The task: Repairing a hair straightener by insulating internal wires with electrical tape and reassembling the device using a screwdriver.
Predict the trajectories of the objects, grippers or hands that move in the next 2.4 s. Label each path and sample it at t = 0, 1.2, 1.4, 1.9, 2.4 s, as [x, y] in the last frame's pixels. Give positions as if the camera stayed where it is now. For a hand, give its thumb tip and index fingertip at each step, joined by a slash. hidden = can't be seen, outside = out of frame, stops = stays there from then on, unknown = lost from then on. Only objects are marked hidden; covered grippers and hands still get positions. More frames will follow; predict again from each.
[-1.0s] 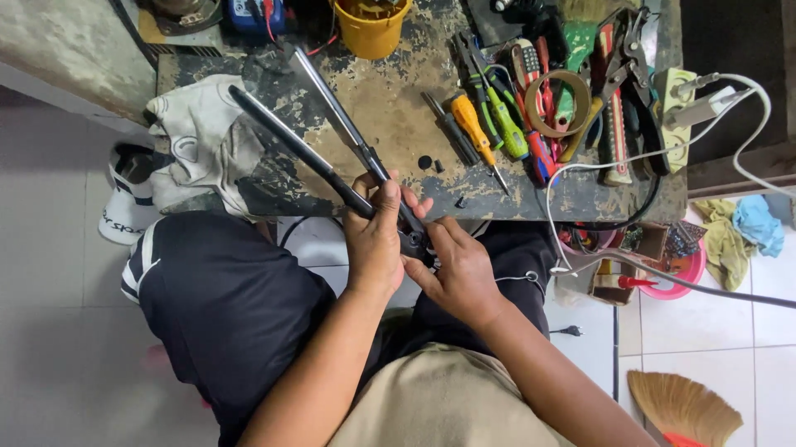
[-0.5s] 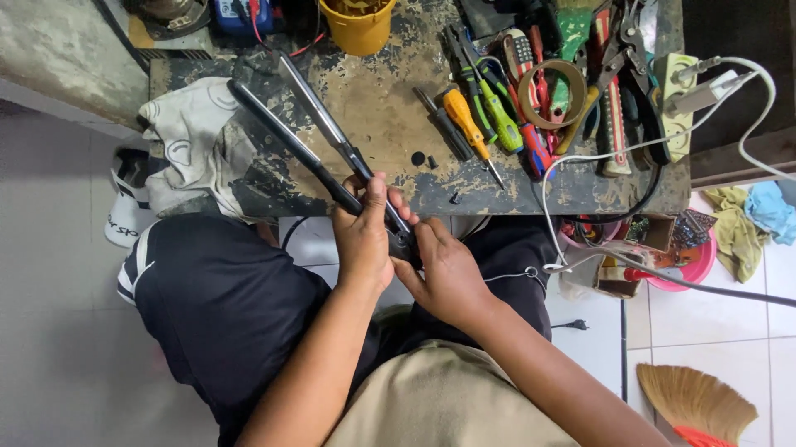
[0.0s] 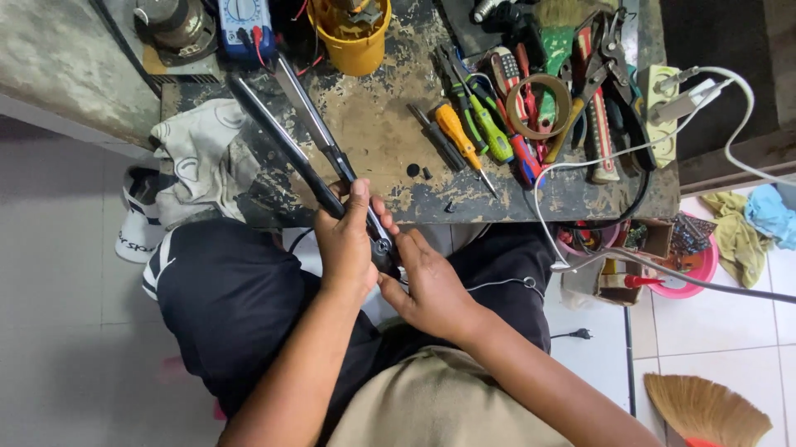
black hair straightener: [340, 168] [333, 156] stops
left hand: [357, 181]/[363, 188] [335, 171]/[362, 180] [327, 173]/[359, 177] [333, 179]/[368, 180] [333, 179]/[368, 176]
right hand: [381, 280]/[387, 248] [393, 250]/[392, 248] [397, 251]/[394, 250] [401, 250]/[395, 252] [408, 250]/[401, 248]

